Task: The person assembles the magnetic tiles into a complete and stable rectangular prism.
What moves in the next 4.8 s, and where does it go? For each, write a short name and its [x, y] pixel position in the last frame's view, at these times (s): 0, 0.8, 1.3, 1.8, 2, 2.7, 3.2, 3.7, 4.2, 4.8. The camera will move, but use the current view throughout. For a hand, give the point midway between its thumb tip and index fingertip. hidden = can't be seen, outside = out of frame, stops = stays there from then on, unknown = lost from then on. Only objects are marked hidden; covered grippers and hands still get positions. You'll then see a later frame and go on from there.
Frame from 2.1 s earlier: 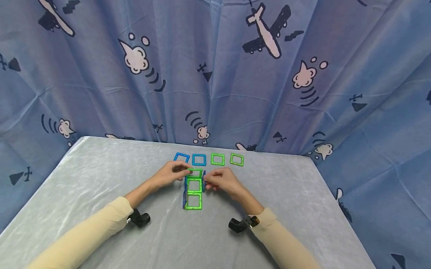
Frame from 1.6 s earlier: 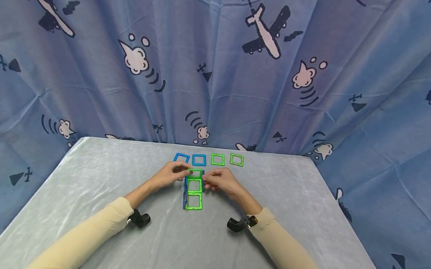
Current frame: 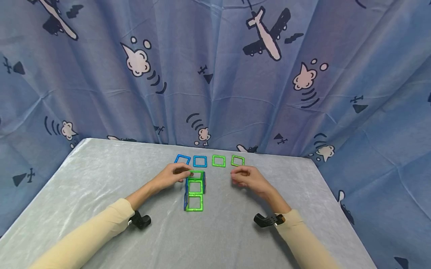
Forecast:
red and green square magnetic tile: [238, 161] [238, 161] [238, 161] [238, 161] [238, 161] [239, 161] [241, 163] [242, 168] [238, 176] [233, 182]
right hand: [239, 175] [248, 169] [248, 166] [248, 165] [246, 164] [246, 167] [250, 167] [252, 168] [249, 171] [245, 179]

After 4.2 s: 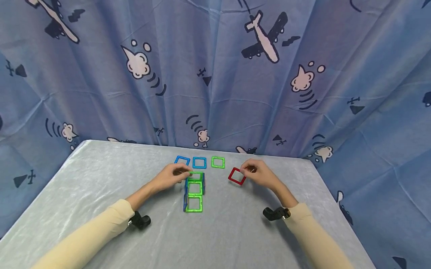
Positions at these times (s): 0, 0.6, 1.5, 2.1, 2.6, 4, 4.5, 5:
red and green square magnetic tile: [237, 176] [232, 182] [228, 189] [219, 196] [214, 199] [206, 198] stops
right hand: [248, 172] [244, 179] [239, 187] [231, 193] [226, 197] [215, 197] [211, 197] [210, 197]

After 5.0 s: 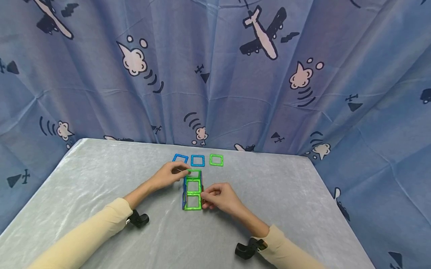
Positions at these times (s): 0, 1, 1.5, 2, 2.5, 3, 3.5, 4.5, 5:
right hand: [209, 195] [212, 186] [206, 182] [208, 182] [208, 182] [208, 182] [208, 182] [214, 200] [213, 201]

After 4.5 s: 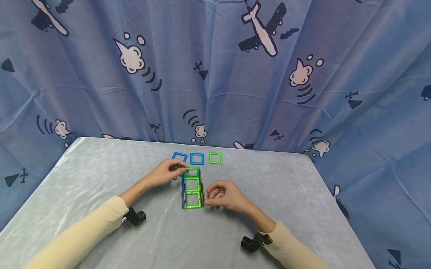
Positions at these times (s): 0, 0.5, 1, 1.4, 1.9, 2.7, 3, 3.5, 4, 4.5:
blue square magnetic tile: [200, 178] [196, 177] [193, 177] [191, 177] stops
red and green square magnetic tile: [202, 195] [202, 191] [204, 187] [205, 183] [204, 179] stops
left hand: [195, 169] [190, 170] [185, 175] [184, 180] [184, 183] [185, 174] [189, 174] stops
right hand: [214, 198] [212, 200] [215, 193] [218, 185] [218, 180] [227, 170] [229, 165] [226, 163] stops

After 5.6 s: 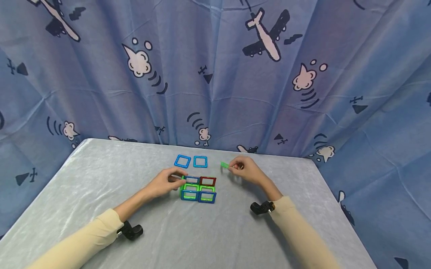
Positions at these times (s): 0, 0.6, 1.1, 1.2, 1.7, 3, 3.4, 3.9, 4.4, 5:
green square magnetic tile: [227, 166] [230, 173] [231, 178] [231, 180] [230, 183] [225, 190] [224, 190] stops
right hand: [236, 169] [242, 171] [244, 175] [243, 176] [243, 179] [237, 188] [235, 188] [233, 189] [235, 192] [237, 193]

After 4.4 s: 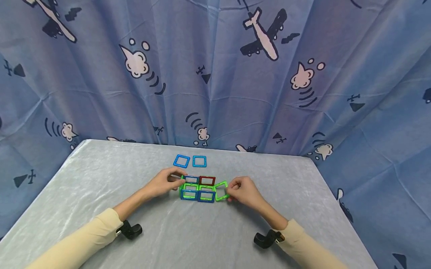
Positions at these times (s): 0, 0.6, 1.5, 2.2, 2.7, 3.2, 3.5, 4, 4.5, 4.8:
right hand: [235, 191] [236, 192] [235, 192] [235, 193] [234, 193] [229, 190] [225, 189] [222, 188] [223, 188] [225, 185]

